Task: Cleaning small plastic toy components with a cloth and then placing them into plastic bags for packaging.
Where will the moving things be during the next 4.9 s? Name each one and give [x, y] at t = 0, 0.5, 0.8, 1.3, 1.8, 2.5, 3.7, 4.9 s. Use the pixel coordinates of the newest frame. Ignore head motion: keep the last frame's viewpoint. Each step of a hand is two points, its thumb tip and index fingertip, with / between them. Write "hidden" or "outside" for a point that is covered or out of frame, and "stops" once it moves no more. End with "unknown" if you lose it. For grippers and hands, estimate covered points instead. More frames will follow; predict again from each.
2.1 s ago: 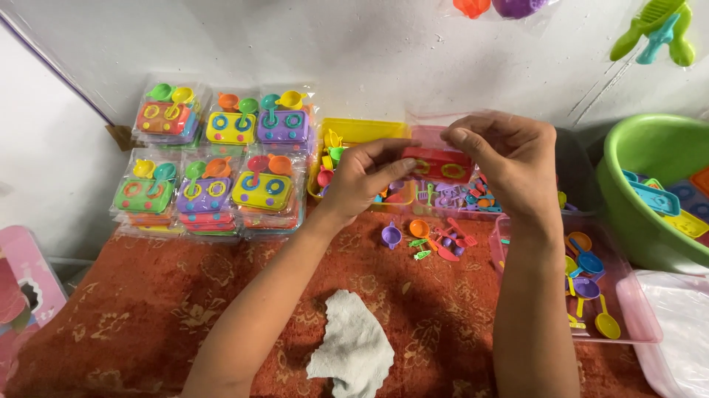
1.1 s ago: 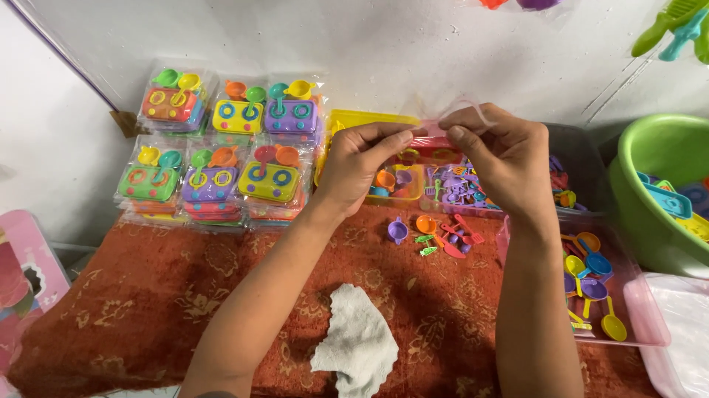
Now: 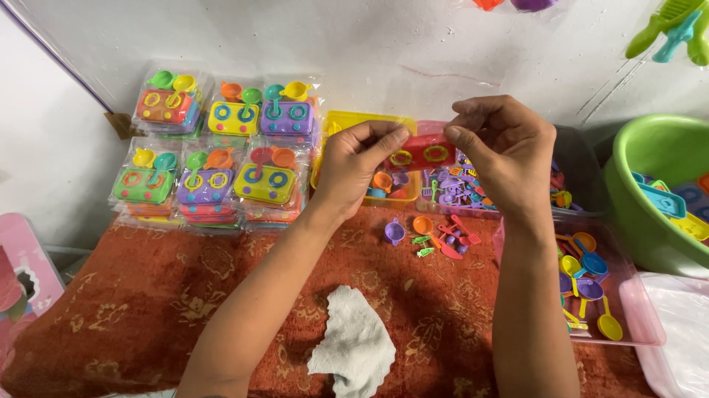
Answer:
red toy stove: [421, 153] [420, 156] [426, 157] [412, 168] [421, 155] [415, 164] [421, 197] [412, 201]
clear plastic bag: [434, 116] [430, 115] [433, 115] [426, 122] [433, 108] [428, 105] [441, 130] [422, 153]
left hand: [405, 132]/[406, 128] [413, 135]/[409, 135] [412, 134]/[414, 136] [406, 123]/[415, 131] [418, 132]/[423, 136] [411, 134]/[412, 140] [426, 154]/[427, 143] [405, 140]/[420, 124]
right hand: [443, 126]/[457, 110] [437, 128]/[447, 130] [441, 124]/[451, 131] [436, 130]/[447, 128] [442, 128]/[453, 120] [437, 126]/[446, 142] [471, 108]/[478, 115] [425, 154]/[418, 151]

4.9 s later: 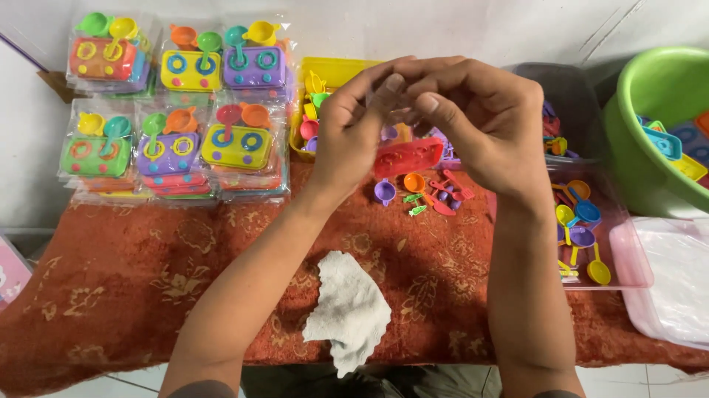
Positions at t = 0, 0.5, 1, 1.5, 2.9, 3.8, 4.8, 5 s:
red toy stove: [408, 158] [381, 156] [378, 206] [391, 218] [371, 201] [406, 170] [414, 168] [414, 165]
clear plastic bag: [419, 99] [399, 86] [404, 115] [415, 145] [396, 122] [435, 92] [437, 59] [435, 57]
pair of small green toy pieces: [414, 205] [415, 215] [458, 159] [460, 67] [403, 94] [446, 70] [412, 133] [409, 136]
left hand: [398, 84]/[414, 63] [374, 66]/[399, 57] [375, 124]/[394, 114] [405, 164]/[419, 153] [389, 92]/[397, 103] [407, 182]/[426, 137] [412, 165]/[433, 141] [393, 166]/[420, 150]
right hand: [423, 99]/[414, 96] [407, 219]/[412, 204] [464, 152]/[462, 132] [472, 62]/[471, 48] [417, 81]/[458, 20] [460, 51]/[465, 51] [419, 117]/[435, 39] [409, 128]/[412, 76]

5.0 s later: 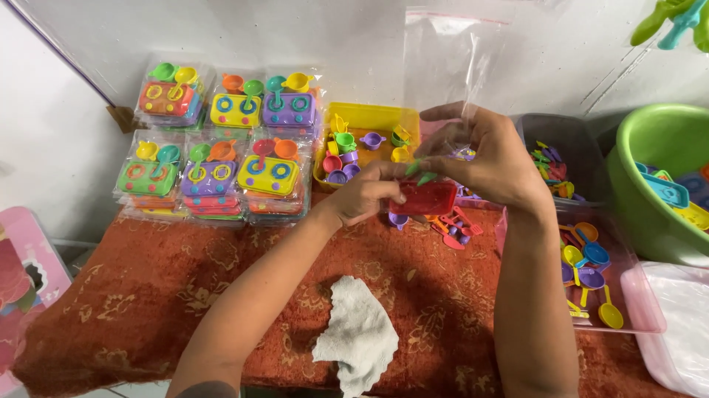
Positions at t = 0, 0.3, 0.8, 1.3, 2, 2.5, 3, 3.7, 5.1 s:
red toy stove: [423, 199] [422, 198] [424, 198] [379, 205] [384, 217] [386, 221] [391, 246] [386, 242] [382, 230]
clear plastic bag: [443, 108] [442, 111] [427, 112] [402, 141] [412, 142] [411, 148] [418, 181] [416, 176] [427, 175]
pair of small green toy pieces: [419, 172] [421, 178] [424, 203] [380, 210] [384, 221] [386, 225] [393, 249] [387, 244] [383, 234]
pair of small purple toy pieces: [459, 234] [459, 234] [459, 234] [454, 235] [449, 235] [456, 228] [457, 217] [451, 206] hidden
left hand: [405, 199]/[429, 186] [398, 187]/[435, 183] [412, 178]/[430, 135] [395, 131]/[419, 124] [400, 133]/[427, 130] [402, 136]/[428, 133] [413, 165]/[436, 159] [411, 162]/[434, 156] [423, 177]/[444, 176]
right hand: [419, 166]/[423, 123] [419, 166]/[427, 154] [418, 158]/[423, 136] [456, 233]/[458, 234] [451, 243]/[452, 225] [462, 229]/[465, 220] [454, 223]/[461, 213] [452, 207]/[448, 194] [470, 162]/[462, 161]

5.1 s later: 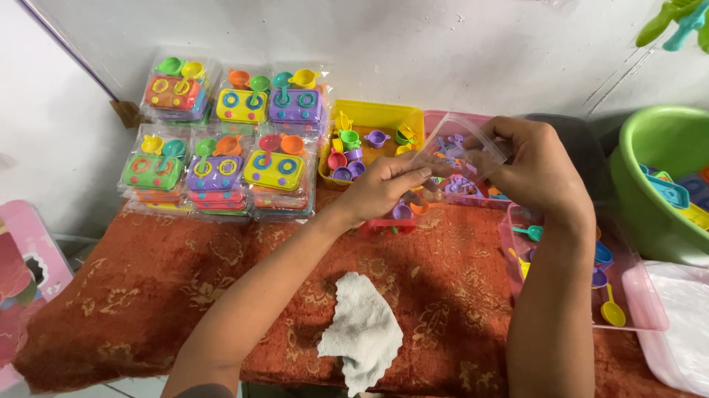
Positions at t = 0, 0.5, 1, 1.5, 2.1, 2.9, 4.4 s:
red toy stove: [389, 226] [399, 241] [400, 237] [402, 240] [413, 232] [420, 221] [428, 185]
clear plastic bag: [434, 171] [443, 183] [438, 175] [436, 183] [446, 173] [443, 144] [461, 89]
pair of small green toy pieces: [390, 230] [397, 236] [403, 241] [404, 245] [415, 235] [418, 225] [427, 187]
pair of small purple toy pieces: hidden [509, 126] [505, 123] [475, 144] [460, 152] [461, 120] [445, 141]
left hand: [431, 174]/[451, 173] [436, 183]/[458, 188] [438, 180]/[459, 176] [443, 188]/[465, 180] [443, 165]/[465, 149] [435, 162]/[429, 124] [421, 174]/[440, 155]
right hand: [477, 158]/[469, 158] [513, 125]/[512, 122] [521, 125]/[526, 113] [494, 141]/[484, 133] [503, 104]/[544, 54] [450, 117]/[445, 107] [459, 134]/[460, 120]

